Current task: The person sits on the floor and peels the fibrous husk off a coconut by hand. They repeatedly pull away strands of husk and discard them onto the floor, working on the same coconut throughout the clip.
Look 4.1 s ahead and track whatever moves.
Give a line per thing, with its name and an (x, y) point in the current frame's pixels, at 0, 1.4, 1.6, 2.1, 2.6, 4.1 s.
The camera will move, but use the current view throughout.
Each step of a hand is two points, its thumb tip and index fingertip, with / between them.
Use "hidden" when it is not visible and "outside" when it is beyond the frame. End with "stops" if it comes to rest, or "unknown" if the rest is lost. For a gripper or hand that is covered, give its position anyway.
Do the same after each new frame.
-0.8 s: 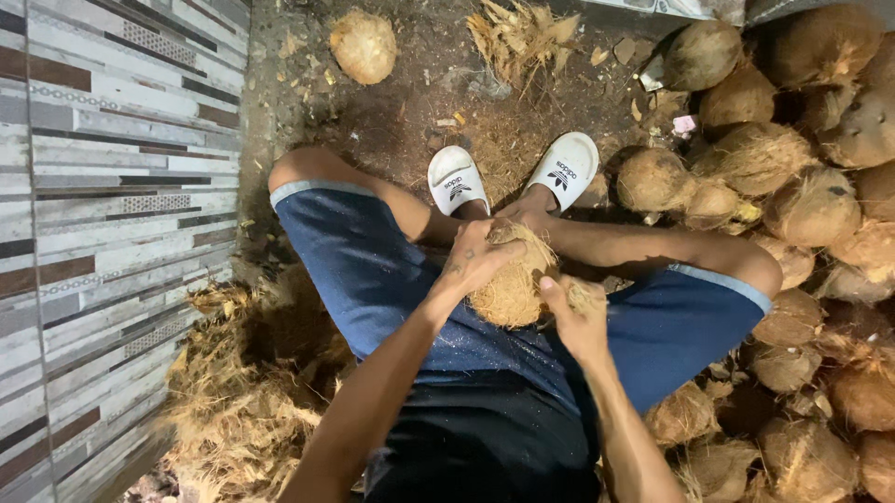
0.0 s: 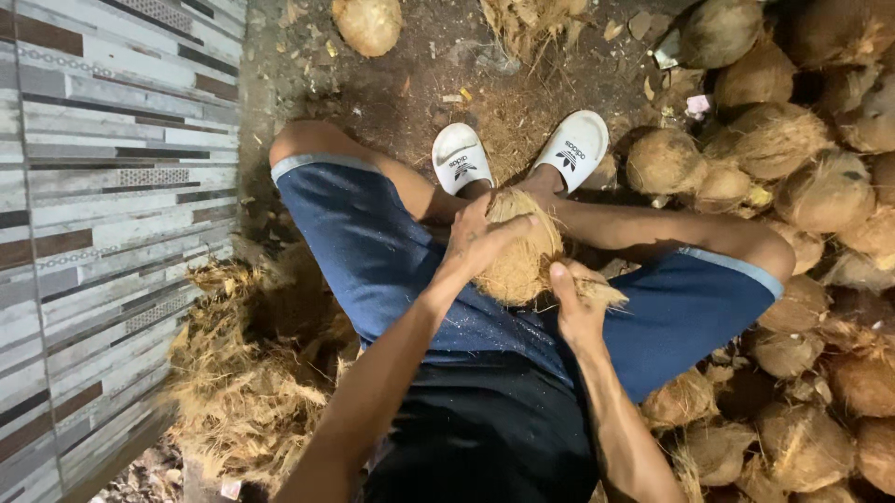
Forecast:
partly husked coconut: (515, 251) (505, 245) (510, 243) (517, 239) (517, 235) (518, 230)
tuft of coconut husk fibers: (596, 293) (595, 302) (593, 300) (567, 322) (552, 411) (533, 113)
left hand: (538, 221)/(501, 199) (541, 207)/(493, 193) (532, 213)/(489, 192) (553, 220)/(517, 190) (551, 217)/(527, 195) (543, 213)/(514, 181)
right hand: (553, 271)/(562, 304) (539, 287)/(541, 262) (534, 293)/(531, 314) (517, 308)/(511, 311) (504, 391)/(522, 410) (553, 127)/(548, 127)

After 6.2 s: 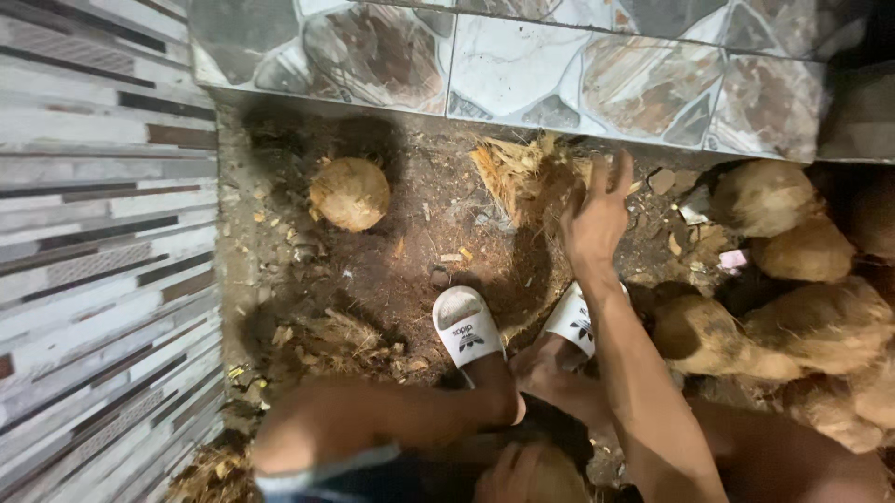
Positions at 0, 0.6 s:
partly husked coconut: (545, 478) outside
left hand: (545, 499)/(545, 453) outside/(529, 465)
right hand: (578, 200)/(604, 155) outside/(577, 492)

